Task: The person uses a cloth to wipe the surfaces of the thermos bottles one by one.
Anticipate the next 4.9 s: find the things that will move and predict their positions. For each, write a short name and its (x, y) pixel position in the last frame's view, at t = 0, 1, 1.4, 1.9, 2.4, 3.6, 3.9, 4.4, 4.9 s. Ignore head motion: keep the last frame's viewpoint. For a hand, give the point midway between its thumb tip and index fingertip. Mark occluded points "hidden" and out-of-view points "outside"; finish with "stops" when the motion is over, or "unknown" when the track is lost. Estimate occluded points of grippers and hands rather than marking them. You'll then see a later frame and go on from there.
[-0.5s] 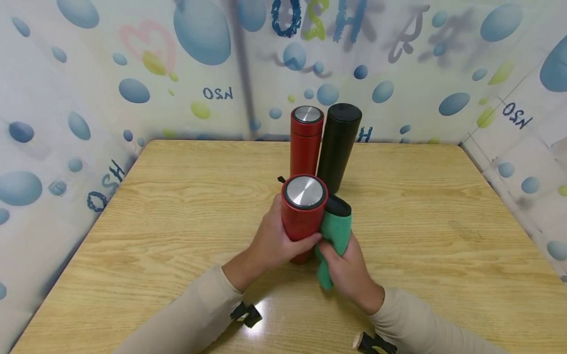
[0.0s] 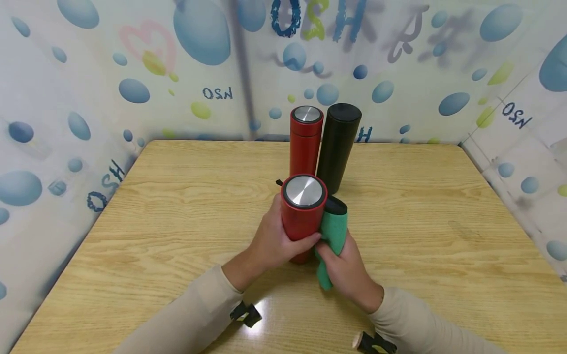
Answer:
red thermos bottle with silver top: (302, 221) (302, 221) (302, 222) (302, 222) (302, 222) (301, 220) (301, 220) (300, 219) (294, 207)
right hand: (311, 232) (309, 232) (309, 232) (309, 232) (310, 232) (311, 228) (311, 227) (313, 224) (320, 219)

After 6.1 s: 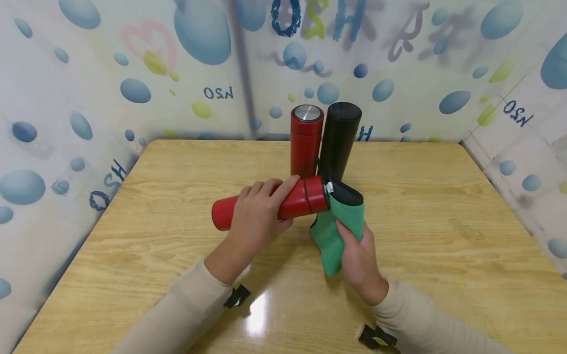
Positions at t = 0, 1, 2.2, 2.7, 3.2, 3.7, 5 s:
red thermos bottle with silver top: (269, 205) (273, 199) (248, 182) (207, 164) stops
green cloth with black trim: (337, 223) (324, 228) (310, 247) (324, 245) (326, 245) (331, 241) (332, 241)
left hand: (290, 199) (278, 187) (248, 166) (202, 147) (200, 146) (258, 142) (298, 134)
right hand: (332, 214) (327, 213) (317, 225) (331, 225) (332, 225) (338, 223) (339, 221)

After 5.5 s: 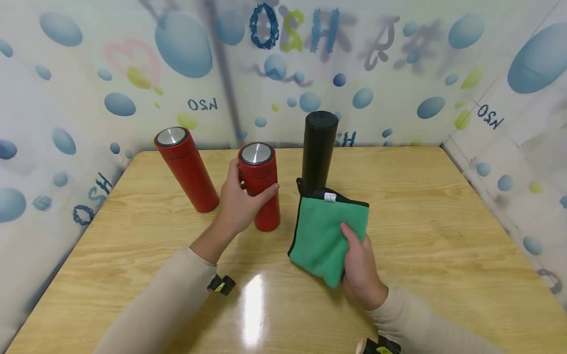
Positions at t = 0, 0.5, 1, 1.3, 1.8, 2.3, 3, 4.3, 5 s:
red thermos bottle with silver top: (262, 190) (281, 219) (290, 223) stops
left hand: (261, 169) (282, 200) (293, 207) stops
right hand: (335, 220) (338, 215) (318, 218) (308, 223) stops

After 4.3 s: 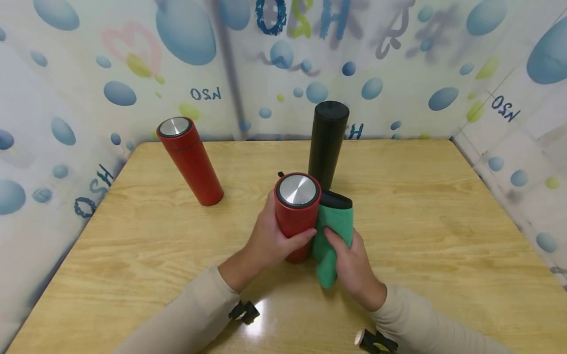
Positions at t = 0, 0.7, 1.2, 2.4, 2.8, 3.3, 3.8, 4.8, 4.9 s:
right hand: (319, 220) (317, 220) (314, 224) (311, 225) (310, 225) (308, 228) stops

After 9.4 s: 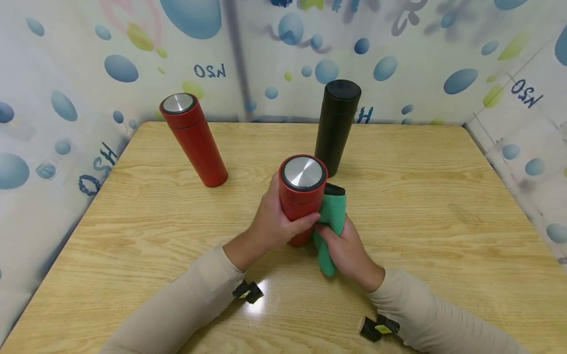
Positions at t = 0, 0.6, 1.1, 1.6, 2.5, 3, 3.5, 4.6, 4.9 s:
red thermos bottle with silver top: (301, 203) (301, 202) (301, 203) (301, 202) (292, 193) (284, 195) (272, 201) (272, 210) (271, 207)
green cloth with black trim: (330, 221) (330, 221) (330, 221) (330, 221) (331, 217) (339, 209) stops
left hand: (305, 189) (304, 190) (305, 189) (304, 190) (299, 177) (298, 182) (298, 193) (301, 204) (299, 200)
right hand: (311, 217) (310, 216) (310, 216) (311, 215) (322, 207) (335, 200) (334, 203) (335, 205) (335, 210)

